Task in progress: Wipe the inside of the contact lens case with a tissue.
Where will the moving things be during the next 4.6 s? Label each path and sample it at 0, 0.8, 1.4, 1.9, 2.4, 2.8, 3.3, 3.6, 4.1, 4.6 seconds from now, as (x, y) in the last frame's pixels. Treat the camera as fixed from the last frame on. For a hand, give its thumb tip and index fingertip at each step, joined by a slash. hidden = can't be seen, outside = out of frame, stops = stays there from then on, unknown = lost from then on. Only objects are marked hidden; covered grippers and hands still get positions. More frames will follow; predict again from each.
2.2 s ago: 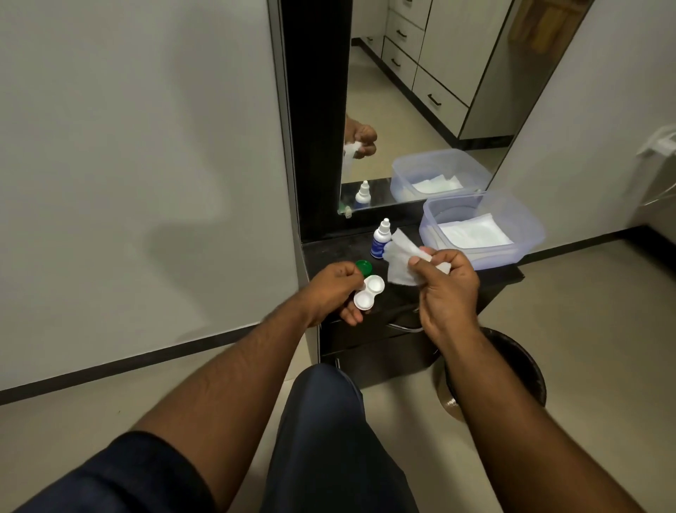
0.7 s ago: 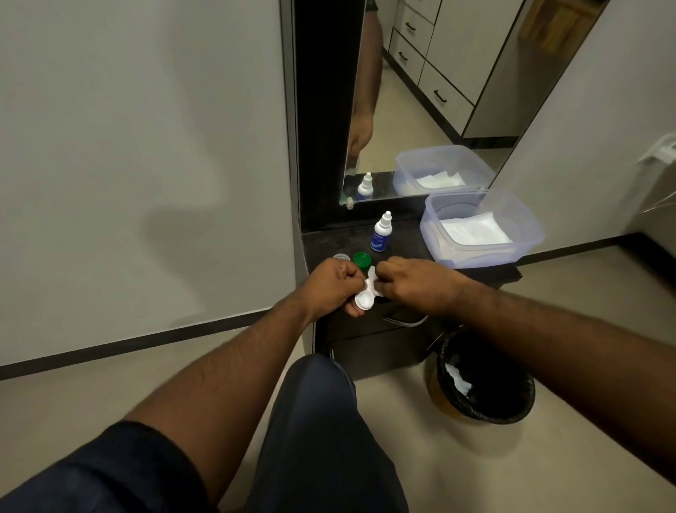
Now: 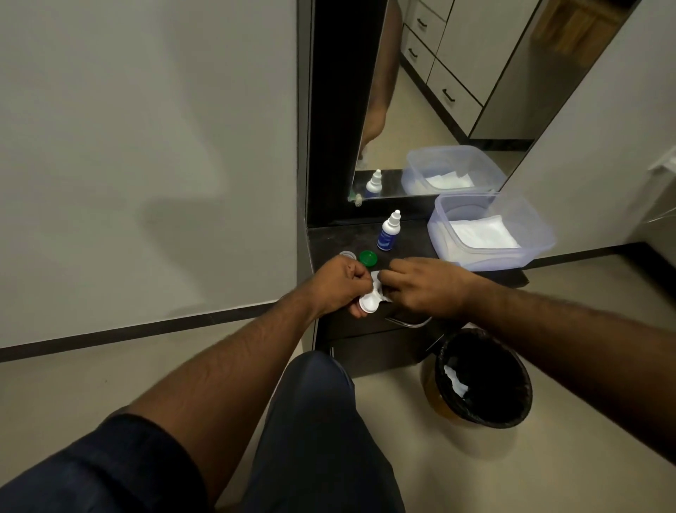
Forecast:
white tissue: (378, 286) (382, 273) (405, 304) (386, 291) (398, 290) (386, 294) (393, 314) (376, 310) (378, 300) (386, 303)
right hand: (405, 304)/(397, 292) (389, 274)/(382, 266) (390, 289)/(394, 288) (383, 285)/(376, 278) (405, 302)/(397, 294) (401, 312)/(390, 300) (385, 291)/(381, 288) (379, 285)/(379, 286) (389, 268)/(387, 273) (382, 285)/(367, 276)

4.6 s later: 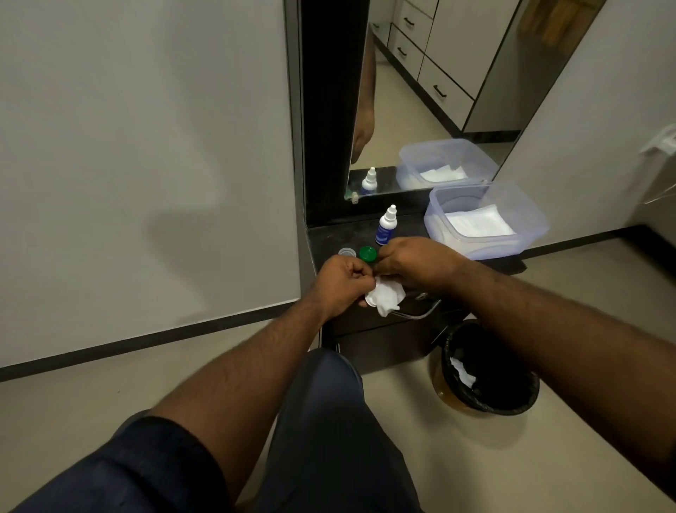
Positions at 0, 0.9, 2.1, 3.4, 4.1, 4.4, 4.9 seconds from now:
white contact lens case: (371, 298) (375, 267) (371, 266) (366, 270) stops
white tissue: (387, 295) (417, 284) (397, 287) (382, 283) (371, 280) stops
left hand: (368, 284)/(373, 286) (365, 264)/(369, 263) (370, 271)/(368, 271) (369, 274)/(363, 274) stops
right hand: (382, 278)/(367, 271) (438, 268)/(437, 264) (405, 259)/(405, 256) (387, 275)/(390, 265) (376, 299)/(372, 291) (374, 299)/(372, 295) (376, 300)/(379, 293)

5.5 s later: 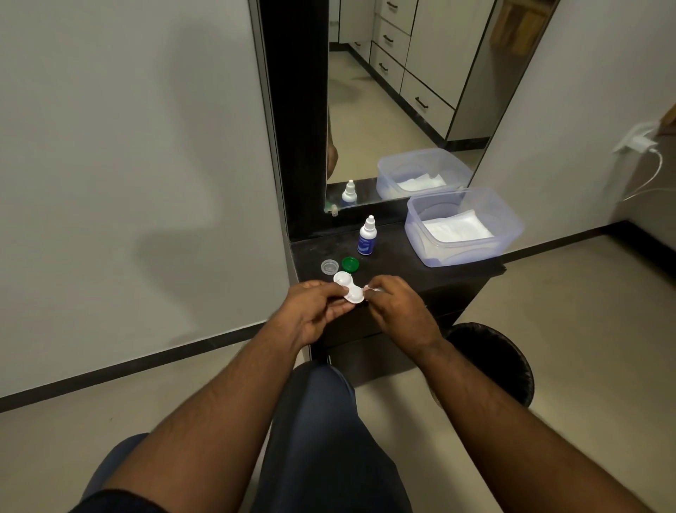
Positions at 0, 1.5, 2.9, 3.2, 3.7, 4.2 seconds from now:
right hand: (373, 306)/(367, 297) (364, 300)/(363, 291) (373, 302)/(382, 300) (367, 304)/(375, 302) (366, 292)/(355, 267) (361, 290)/(360, 282)

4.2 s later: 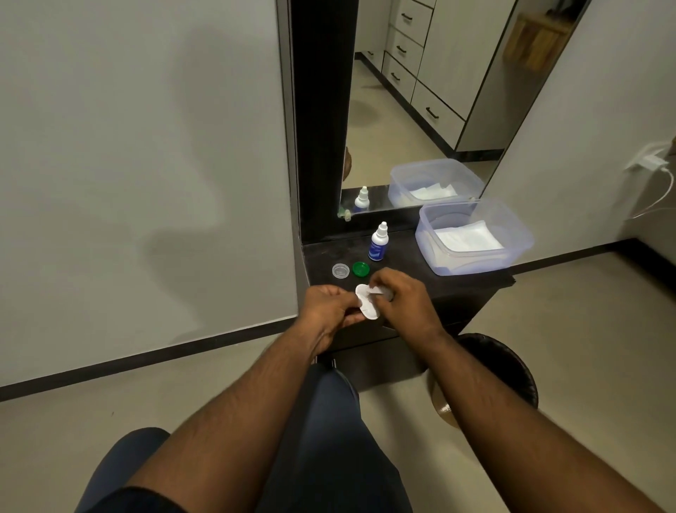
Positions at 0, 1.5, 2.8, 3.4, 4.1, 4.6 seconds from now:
white tissue: (375, 291) (398, 284) (360, 281) (364, 289) (378, 292) (380, 295)
right hand: (372, 295)/(371, 287) (396, 286)/(400, 277) (362, 284)/(351, 278) (368, 291)/(357, 288) (374, 291)/(367, 284) (377, 291)/(371, 290)

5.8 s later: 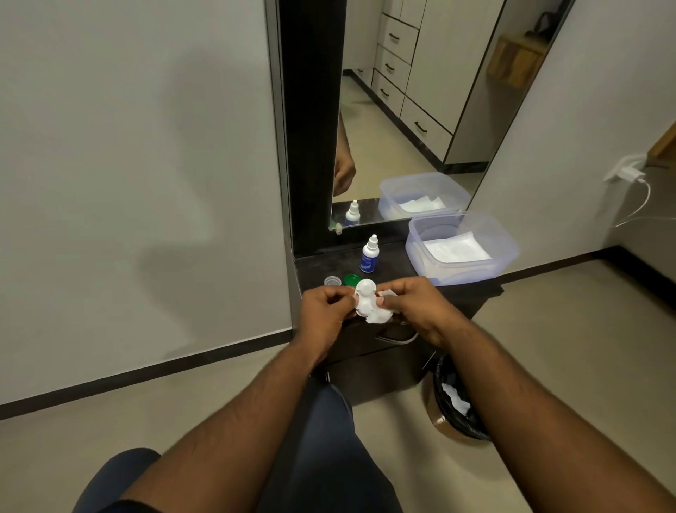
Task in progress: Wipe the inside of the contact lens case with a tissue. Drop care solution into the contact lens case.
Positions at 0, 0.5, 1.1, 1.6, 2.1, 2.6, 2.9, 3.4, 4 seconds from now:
white contact lens case: (364, 296) (348, 302) stops
white tissue: (380, 308) (357, 303) (399, 310) (510, 344) (487, 393) hidden hidden hidden hidden
left hand: (356, 299)/(358, 291) (341, 301)/(350, 290) (374, 297)/(378, 287) (440, 320)/(437, 311) (439, 308)/(434, 304) (368, 263)/(371, 251) (375, 240)/(371, 220) (375, 245)/(375, 230) (380, 247)/(369, 214)
right hand: (377, 302)/(371, 292) (360, 303)/(352, 296) (399, 304)/(398, 296) (506, 345)/(508, 336) (492, 335)/(490, 326) (399, 282)/(403, 263) (363, 260)/(366, 241) (363, 262)/(363, 246) (366, 264)/(365, 245)

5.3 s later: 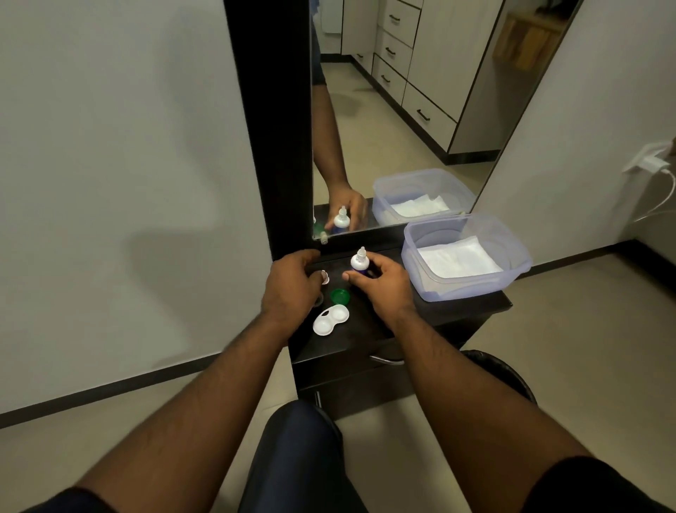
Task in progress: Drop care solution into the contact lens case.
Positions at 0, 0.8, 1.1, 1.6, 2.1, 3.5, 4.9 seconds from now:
blue and white solution bottle: (362, 265) (377, 289) (359, 285) (352, 293) stops
left hand: (325, 274)/(318, 253) (331, 337)/(318, 312) stops
right hand: (344, 275)/(356, 255) (363, 300)/(381, 290) (352, 284)/(354, 278) (344, 294)/(347, 287) (341, 297)/(346, 289) (344, 293)/(349, 289) (346, 291)/(349, 287)

